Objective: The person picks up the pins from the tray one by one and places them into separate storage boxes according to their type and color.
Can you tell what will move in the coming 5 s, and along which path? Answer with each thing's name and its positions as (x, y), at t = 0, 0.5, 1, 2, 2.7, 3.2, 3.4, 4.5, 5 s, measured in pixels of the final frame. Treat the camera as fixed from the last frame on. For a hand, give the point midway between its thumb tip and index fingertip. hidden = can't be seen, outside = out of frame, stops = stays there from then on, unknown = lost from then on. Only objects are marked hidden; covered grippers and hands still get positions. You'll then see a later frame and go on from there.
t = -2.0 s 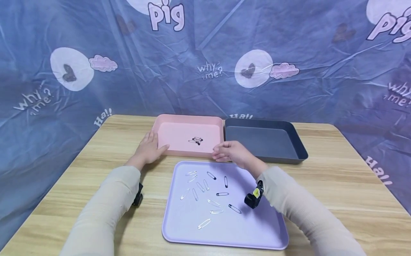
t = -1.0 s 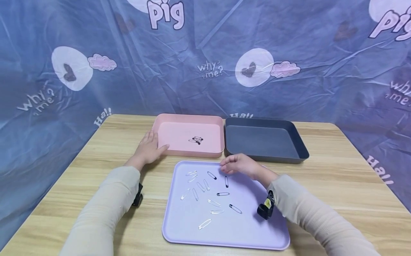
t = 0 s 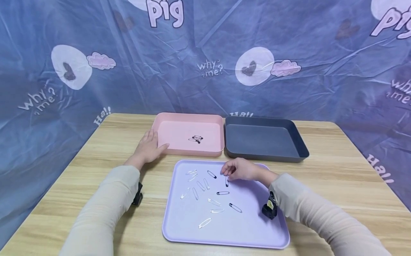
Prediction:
black safety pin: (227, 181) (227, 182) (225, 176) (222, 161) (215, 147) (212, 139) (211, 136) (200, 132) (198, 136)
right hand: (230, 179) (234, 182) (233, 180) (228, 166) (221, 151) (218, 141) (218, 138) (206, 133) (205, 133)

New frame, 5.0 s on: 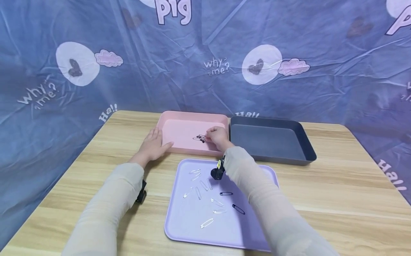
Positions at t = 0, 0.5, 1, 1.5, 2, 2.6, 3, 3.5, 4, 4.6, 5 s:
right hand: (210, 133) (213, 128) (217, 128) (218, 133) (224, 140) (230, 153) (234, 159) (239, 172) (241, 187) (244, 201) (243, 208)

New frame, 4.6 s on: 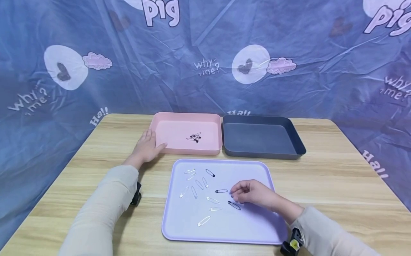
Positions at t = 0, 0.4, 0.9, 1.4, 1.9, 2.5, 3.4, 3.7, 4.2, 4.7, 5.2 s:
black safety pin: (234, 206) (234, 206) (232, 205) (229, 204) (231, 196) (227, 186) (216, 160) (214, 154) (209, 146) (202, 139) (196, 136)
right hand: (237, 199) (237, 206) (238, 208) (237, 207) (237, 202) (231, 189) (220, 162) (218, 156) (213, 148) (207, 140) (201, 137)

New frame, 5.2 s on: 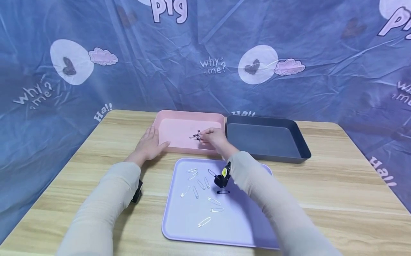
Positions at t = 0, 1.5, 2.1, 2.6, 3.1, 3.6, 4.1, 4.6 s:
black safety pin: (199, 134) (189, 137) stops
right hand: (204, 136) (200, 136) (202, 136) (208, 139) (212, 148) (218, 159) (224, 169) (227, 181)

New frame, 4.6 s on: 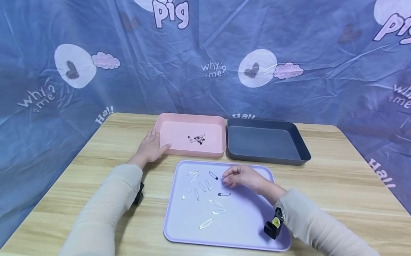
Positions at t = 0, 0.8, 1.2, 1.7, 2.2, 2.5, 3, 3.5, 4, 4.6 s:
black safety pin: (224, 194) (224, 194) (223, 194) (221, 195) (221, 188) (220, 186) (217, 176) (214, 162) (211, 152) (206, 139)
right hand: (229, 182) (228, 194) (229, 197) (229, 196) (228, 193) (227, 190) (222, 180) (220, 165) (216, 155) (212, 141)

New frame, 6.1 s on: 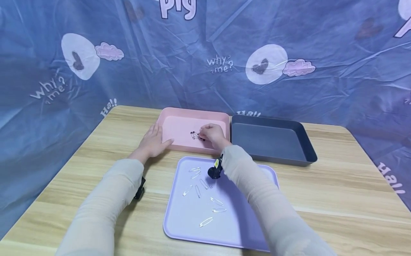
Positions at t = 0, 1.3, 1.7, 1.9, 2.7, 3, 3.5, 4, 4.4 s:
right hand: (204, 130) (213, 137) (215, 146) (217, 151) (221, 166) (221, 171) stops

